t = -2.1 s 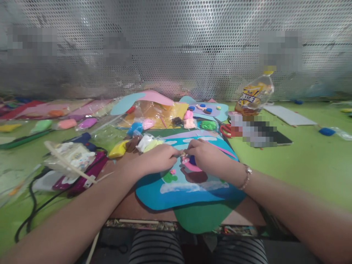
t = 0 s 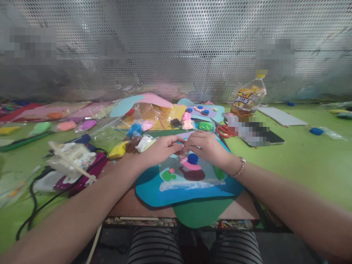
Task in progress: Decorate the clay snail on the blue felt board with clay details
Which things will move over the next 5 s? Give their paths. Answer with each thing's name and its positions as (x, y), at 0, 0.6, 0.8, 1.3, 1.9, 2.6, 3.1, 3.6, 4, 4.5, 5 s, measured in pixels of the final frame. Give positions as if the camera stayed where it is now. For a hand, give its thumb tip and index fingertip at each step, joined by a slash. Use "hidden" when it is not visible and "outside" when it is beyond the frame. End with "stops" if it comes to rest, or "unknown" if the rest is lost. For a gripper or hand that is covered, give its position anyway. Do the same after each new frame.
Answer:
tiny pale yellow clay piece: hidden (182, 144) (183, 141) (182, 143) (188, 136) (181, 147) (182, 144) (180, 145) (178, 145) (180, 146) (182, 144)
left hand: (184, 146)/(188, 144) (183, 144)/(188, 139) (181, 143)/(184, 143) (181, 143)/(178, 147) (178, 143)/(178, 146) (174, 145)/(177, 147) (174, 146)/(176, 148) (174, 146)/(177, 148) (174, 146)/(176, 149) (174, 145)/(176, 148) (176, 143)/(171, 150)
right hand: (186, 145)/(185, 150) (184, 144)/(184, 147) (190, 138)/(188, 141) (182, 143)/(177, 141) (190, 138)/(187, 137) (182, 147)/(189, 150) (181, 144)/(183, 147) (181, 147)/(178, 144) (181, 150)/(177, 148) (179, 147)/(185, 147) (181, 144)/(183, 148)

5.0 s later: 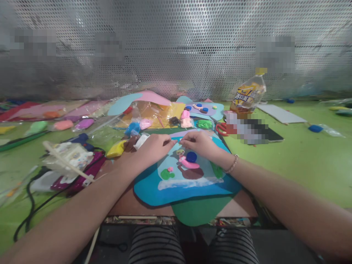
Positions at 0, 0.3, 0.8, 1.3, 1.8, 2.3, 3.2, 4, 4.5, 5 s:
tiny pale yellow clay piece: (181, 142) (178, 144) (179, 147) (178, 147) (179, 147) stops
left hand: (175, 141)/(169, 148) (171, 142)/(174, 144) (171, 143)/(175, 145) (171, 148)/(177, 151) (174, 151)/(180, 153) stops
right hand: (180, 143)/(181, 147) (181, 145)/(176, 147) (182, 147)/(178, 148) (185, 146)/(176, 148) (187, 146)/(175, 148) (191, 148)/(178, 150) (191, 148)/(182, 152) (193, 150)/(180, 153) (190, 151)/(182, 155) (187, 151)/(180, 154)

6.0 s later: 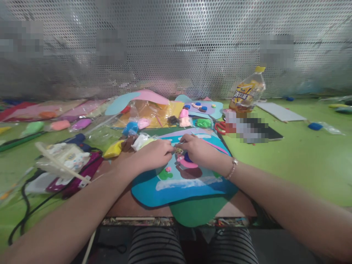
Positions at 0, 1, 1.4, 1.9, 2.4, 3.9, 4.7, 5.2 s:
pink clay sculpting tool: (220, 149) hidden hidden hidden (183, 136) stops
left hand: (169, 154)/(175, 157) (169, 150)/(175, 151) (168, 151)/(179, 148) (167, 153)/(180, 149) (167, 153)/(177, 154) (167, 153)/(174, 156) (167, 154)/(169, 159) (167, 154)/(170, 159)
right hand: (186, 150)/(178, 152) (209, 143)/(208, 142) (214, 145)/(212, 145) (214, 139)/(212, 142) (188, 131)/(184, 138) (182, 143)/(183, 145) (183, 142)/(182, 143) (183, 141)/(182, 143)

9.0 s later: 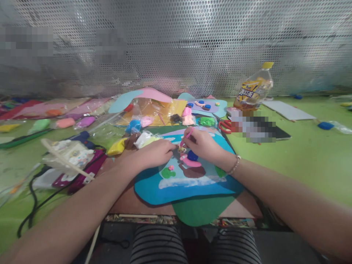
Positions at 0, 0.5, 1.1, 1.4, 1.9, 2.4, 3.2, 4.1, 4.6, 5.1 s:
pink clay sculpting tool: (187, 137) (190, 133) (190, 132) (193, 131) (190, 133) (186, 137) stops
left hand: (170, 152)/(171, 158) (171, 153)/(173, 158) (171, 153)/(176, 156) (170, 153)/(182, 152) (171, 151)/(179, 150) (171, 151)/(177, 152) (171, 151)/(176, 153) stops
right hand: (187, 139)/(186, 140) (190, 137)/(188, 137) (190, 134)/(189, 136) (191, 132)/(190, 133) (189, 136)/(188, 136) (186, 140)/(185, 140) stops

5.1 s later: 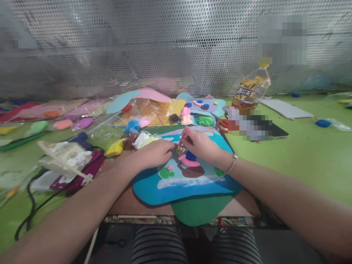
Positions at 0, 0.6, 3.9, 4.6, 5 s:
pink clay sculpting tool: (184, 137) (185, 136) (195, 132) (191, 141) (191, 143)
left hand: (170, 152)/(176, 155) (170, 152)/(177, 154) (170, 151)/(180, 148) (170, 152)/(176, 155) (169, 155)/(175, 160)
right hand: (184, 140)/(184, 141) (185, 138)/(184, 139) (199, 117)/(189, 134) (189, 141)/(183, 143) (189, 143)/(183, 145)

